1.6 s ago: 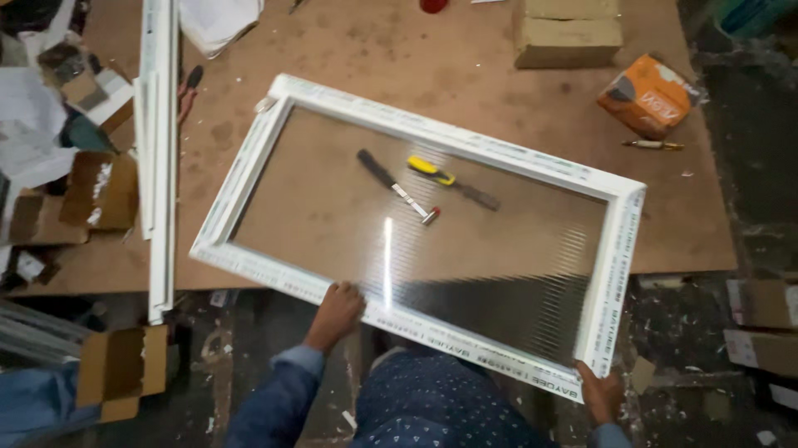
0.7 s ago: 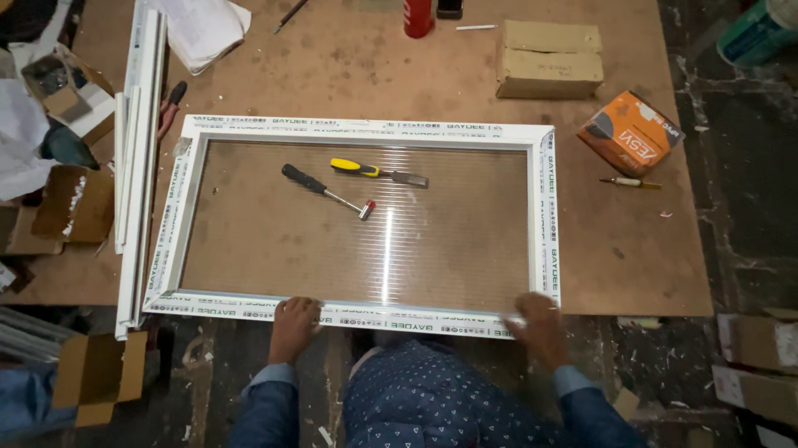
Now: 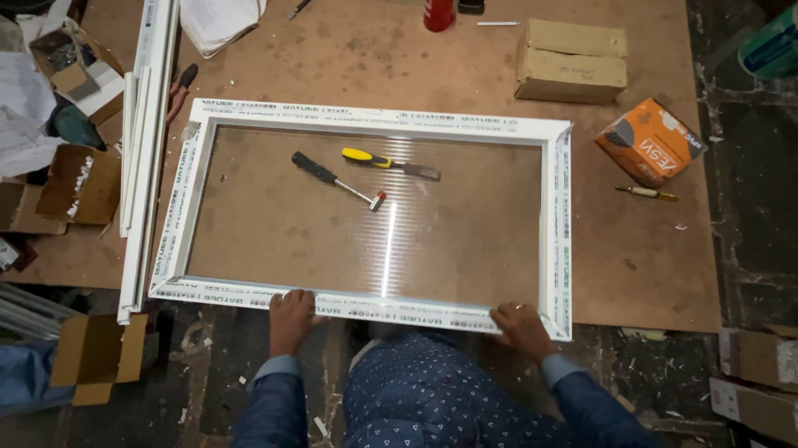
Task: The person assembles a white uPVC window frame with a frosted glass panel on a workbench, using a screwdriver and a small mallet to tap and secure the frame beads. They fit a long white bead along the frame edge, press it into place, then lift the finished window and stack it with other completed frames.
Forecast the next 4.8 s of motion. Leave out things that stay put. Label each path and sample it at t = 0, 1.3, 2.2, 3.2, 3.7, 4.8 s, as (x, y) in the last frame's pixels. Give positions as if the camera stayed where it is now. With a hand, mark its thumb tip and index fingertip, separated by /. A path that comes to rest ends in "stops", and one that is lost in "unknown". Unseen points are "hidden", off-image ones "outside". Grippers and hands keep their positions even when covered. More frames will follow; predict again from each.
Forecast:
white window frame with ribbed glass: (368, 214) (358, 200) (352, 192) stops
long white glazing bead: hidden hidden (160, 139) (190, 139) (303, 138) (400, 243)
left hand: (328, 318)/(312, 302) (285, 284)/(285, 295) (171, 249)/(154, 247) (232, 210)/(226, 190) (411, 240)/(401, 230) (339, 257)/(329, 236)
right hand: (492, 333)/(493, 312) (423, 306)/(431, 291) (362, 303)/(381, 266) (282, 237)/(285, 227) (451, 237)/(466, 232) (534, 239)/(545, 224)

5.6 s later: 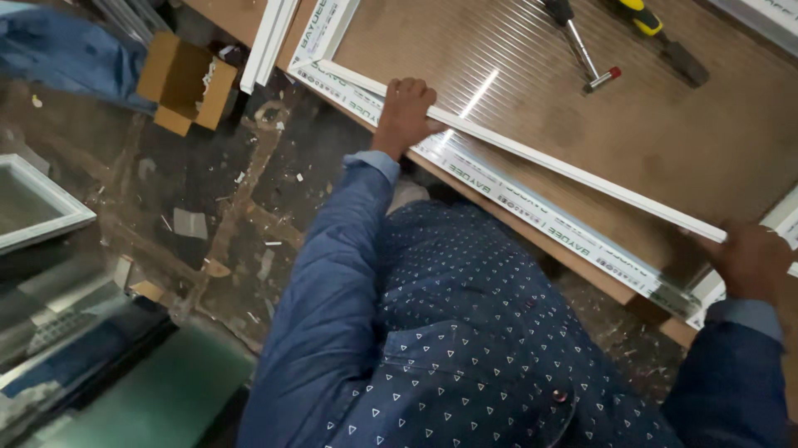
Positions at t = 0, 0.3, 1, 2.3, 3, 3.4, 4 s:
long white glazing bead: (549, 162) (536, 160) (541, 176) (530, 178) (526, 175) (540, 167) (549, 189)
left hand: (448, 127)/(437, 98) (422, 118)/(402, 95) (421, 125)/(399, 100) (416, 130)/(398, 101) (422, 131)/(405, 96) (430, 126)/(403, 96) (417, 137)/(406, 101)
right hand: (681, 233)/(719, 231) (683, 230)/(722, 236) (655, 246)/(687, 234) (635, 249)/(669, 238) (638, 247)/(663, 234) (654, 251)/(676, 235) (661, 270)/(687, 257)

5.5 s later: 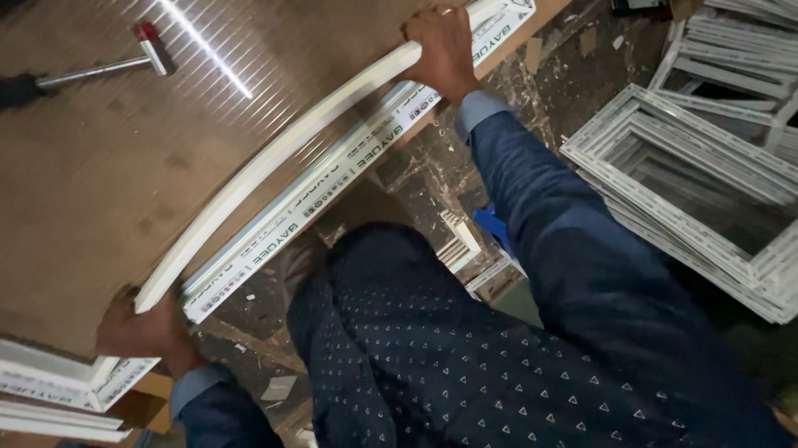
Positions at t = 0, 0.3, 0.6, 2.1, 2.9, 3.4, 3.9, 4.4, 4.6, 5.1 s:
long white glazing bead: (281, 147) (275, 153) (272, 159) (259, 174) (204, 179) stops
small red-tipped mallet with black handle: (75, 76) (75, 76) (75, 76) (75, 76) (75, 76) outside (33, 158) (201, 260) (173, 307) (181, 317)
yellow-handled chisel: outside outside outside outside outside outside outside outside outside (0, 10)
left hand: (168, 279)/(139, 293) (166, 277)/(133, 291) (162, 284)/(129, 297) (202, 286)/(146, 275) (243, 247)/(195, 249) (298, 289)/(280, 298) (255, 286)/(233, 294) (238, 221)/(225, 222) (216, 277)/(210, 279) (222, 307)/(220, 312)
right hand: (393, 76)/(409, 41) (387, 78)/(403, 45) (385, 90)/(402, 54) (367, 133)/(362, 85) (228, 95)/(205, 63) outside (17, 81)/(43, 77) (229, 202)/(199, 190) (59, 53)/outside outside

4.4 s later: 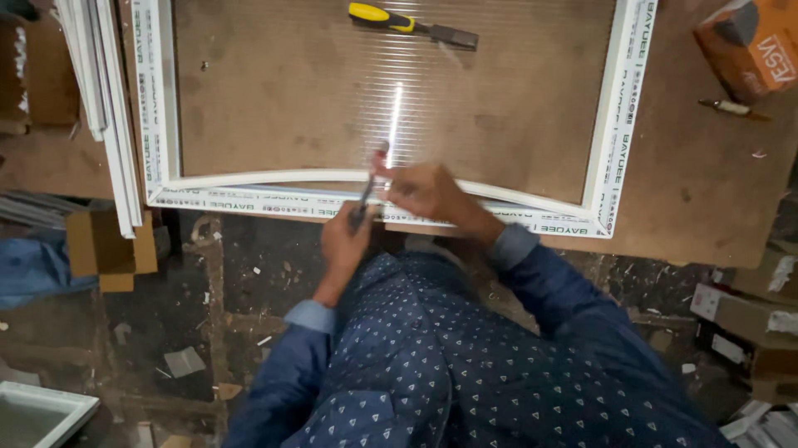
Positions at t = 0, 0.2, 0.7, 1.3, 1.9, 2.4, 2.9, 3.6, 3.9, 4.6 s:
long white glazing bead: (368, 175) (368, 175) (368, 175) (368, 175) (368, 175) (389, 159) (395, 167) (386, 155) (335, 160) (285, 172)
small red-tipped mallet with black handle: (367, 193) (306, 208) (290, 224) (367, 198) (387, 150) (507, 185) (576, 245) (356, 218) (148, 194) (96, 166)
yellow-handled chisel: (413, 26) (413, 26) (429, 35) (703, 96) (660, 138) stops
left hand: (372, 211)/(361, 205) (323, 228)/(314, 227) (298, 251)/(290, 254) (355, 222)/(345, 218) (415, 151)/(413, 145) (389, 216)/(370, 149) (391, 205)/(384, 156) (336, 197)/(307, 138) (312, 192)/(293, 157) (295, 186)/(271, 161)
right hand: (392, 191)/(386, 170) (402, 67)/(407, 28) (413, 43)/(415, 35) (653, 141)/(678, 123) (418, 181)/(408, 169) (520, 206)/(522, 210) (592, 265)/(593, 276) (438, 216)/(431, 206) (287, 205)/(286, 179) (238, 176)/(244, 155)

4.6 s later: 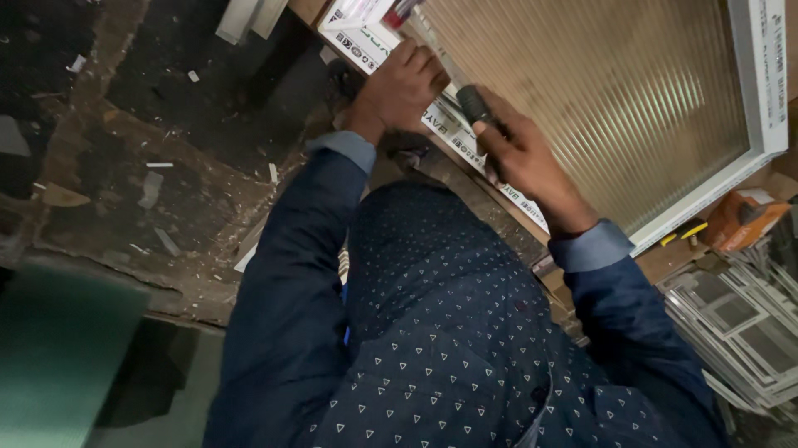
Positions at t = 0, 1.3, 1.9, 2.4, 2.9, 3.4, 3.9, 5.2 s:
long white glazing bead: (480, 124) (474, 119) (486, 131) (513, 166) (525, 187) (522, 184) (527, 184) (525, 174)
small red-tipped mallet with black handle: (455, 81) (480, 93) (577, 230) (602, 303) (610, 292) (637, 291) (645, 294) (625, 273)
left hand: (443, 117)/(440, 69) (440, 116)/(438, 74) (394, 114)/(390, 68) (526, 231)/(549, 198) (544, 242)/(558, 220) (541, 236)/(558, 217) (545, 235)/(560, 217) (557, 239)/(569, 220)
right hand: (475, 125)/(473, 86) (486, 126)/(486, 82) (551, 256)/(574, 238) (588, 324)/(600, 311) (607, 315)/(619, 296) (625, 311)/(635, 289) (634, 306)/(644, 290) (624, 297)/(633, 272)

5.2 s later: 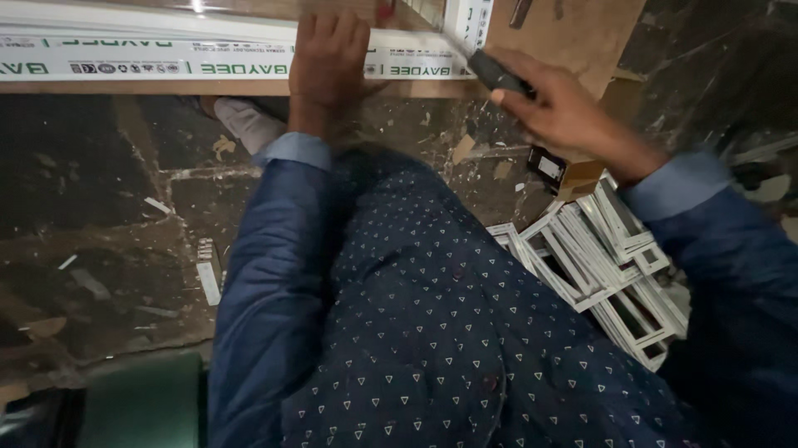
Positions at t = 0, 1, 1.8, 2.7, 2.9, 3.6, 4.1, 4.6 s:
long white glazing bead: (199, 24) (174, 7) outside outside outside outside outside outside
small red-tipped mallet with black handle: (468, 56) (425, 35) (445, 23) outside (418, 14) outside outside outside
left hand: (384, 77)/(360, 36) (340, 65)/(290, 9) (349, 51)/outside (323, 47)/outside (328, 42)/outside (271, 39)/outside (283, 34)/outside (227, 24)/outside
right hand: (491, 100)/(485, 43) (462, 81)/(447, 25) (479, 64)/(470, 9) (464, 50)/outside (447, 56)/(438, 7) (404, 18)/outside (383, 41)/outside (354, 41)/outside

